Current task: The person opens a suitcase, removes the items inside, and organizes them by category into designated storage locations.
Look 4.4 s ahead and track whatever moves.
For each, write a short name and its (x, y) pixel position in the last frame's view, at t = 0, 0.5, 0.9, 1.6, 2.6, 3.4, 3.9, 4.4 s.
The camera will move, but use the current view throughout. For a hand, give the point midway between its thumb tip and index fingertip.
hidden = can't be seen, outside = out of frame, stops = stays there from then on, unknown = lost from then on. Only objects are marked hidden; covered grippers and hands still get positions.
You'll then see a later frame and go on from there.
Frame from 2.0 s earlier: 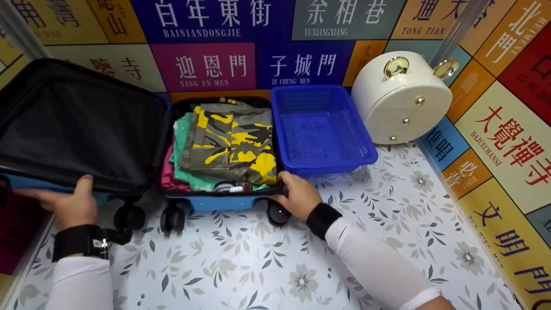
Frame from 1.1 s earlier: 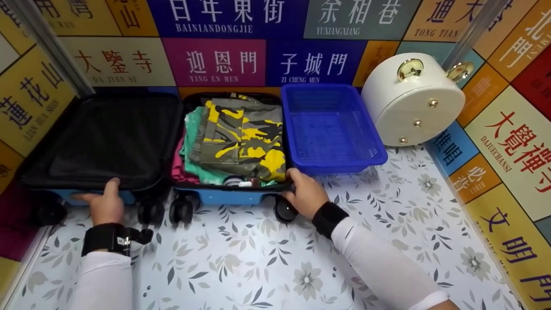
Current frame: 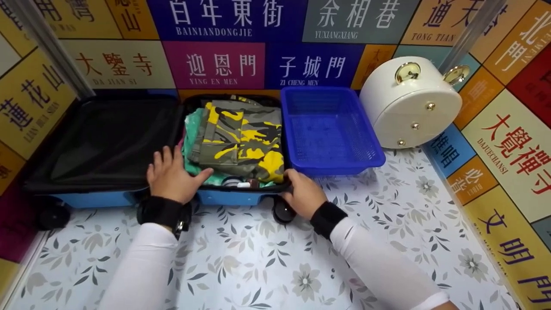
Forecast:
left hand: (200, 152) (207, 142) (211, 140) (216, 146) (216, 138) (210, 132) (216, 140) (222, 145)
right hand: (288, 179) (282, 153) (274, 142) (270, 144) (268, 138) stops

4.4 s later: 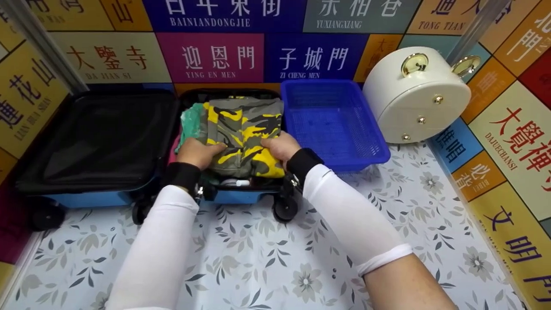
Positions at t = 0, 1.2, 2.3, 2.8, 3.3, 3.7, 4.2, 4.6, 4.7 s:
gray and yellow camouflage shorts: (244, 135) (293, 90) (336, 128) (333, 127) (334, 127) (329, 130) stops
green and white tie-dye shorts: (191, 122) (191, 122) (191, 122) (191, 122) (191, 122) (191, 122) (233, 142) stops
left hand: (220, 141) (276, 112) (312, 128) (327, 150) (325, 147) (276, 122) (221, 122) (210, 137) (211, 141)
right hand: (272, 133) (329, 91) (367, 120) unknown

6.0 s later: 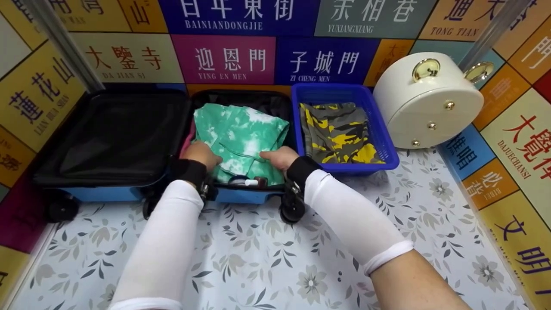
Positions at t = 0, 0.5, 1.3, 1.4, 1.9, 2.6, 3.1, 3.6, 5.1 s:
green and white tie-dye shorts: (240, 141) (241, 141) (242, 141) (242, 141) (242, 138) (246, 124) (261, 112) (298, 105) (342, 124)
left hand: (218, 149) (216, 139) (211, 137) (216, 139) (213, 141) (218, 126) (231, 115) (269, 112) (337, 145)
right hand: (273, 150) (271, 150) (271, 155) (271, 155) (267, 149) (271, 134) (289, 124) (326, 117) (369, 136)

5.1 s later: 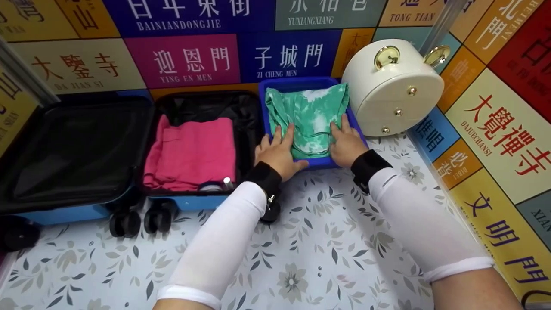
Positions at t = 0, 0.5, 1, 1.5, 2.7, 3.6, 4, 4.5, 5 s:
left hand: (306, 140) (302, 152) (300, 153) (298, 154) (180, 145) (186, 155) (191, 161) (188, 164) (181, 166)
right hand: (338, 128) (335, 137) (335, 145) (332, 135) (239, 149) (230, 156) (229, 156) (226, 155) (228, 151)

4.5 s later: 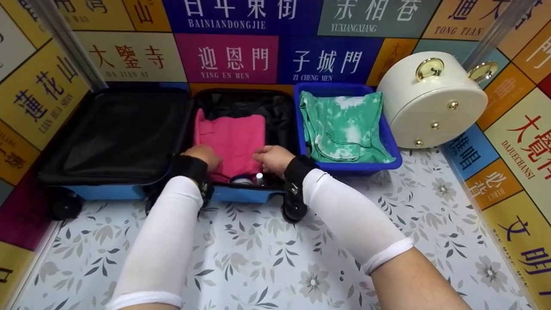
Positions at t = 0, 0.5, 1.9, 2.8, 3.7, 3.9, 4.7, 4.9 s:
pink shorts: (231, 145) (232, 144) (238, 142) (259, 110) (331, 112) (338, 114) (343, 121) (344, 122)
left hand: (222, 156) (215, 158) (217, 141) (236, 117) (309, 120) (317, 124) (321, 127) (326, 137)
right hand: (258, 152) (261, 148) (268, 149) (296, 120) (371, 120) (379, 122) (388, 128) (389, 128)

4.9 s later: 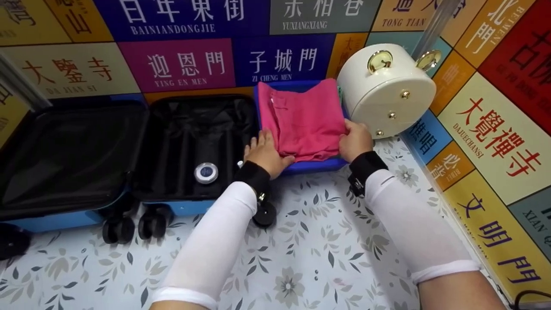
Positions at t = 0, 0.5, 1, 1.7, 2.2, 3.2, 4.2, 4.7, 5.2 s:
left hand: (287, 137) (295, 148) (294, 150) (296, 152) (267, 151) (208, 159) (206, 158) unknown
right hand: (348, 122) (352, 122) (336, 134) (332, 138) (333, 138) (373, 94) (386, 83) (389, 84) (391, 85)

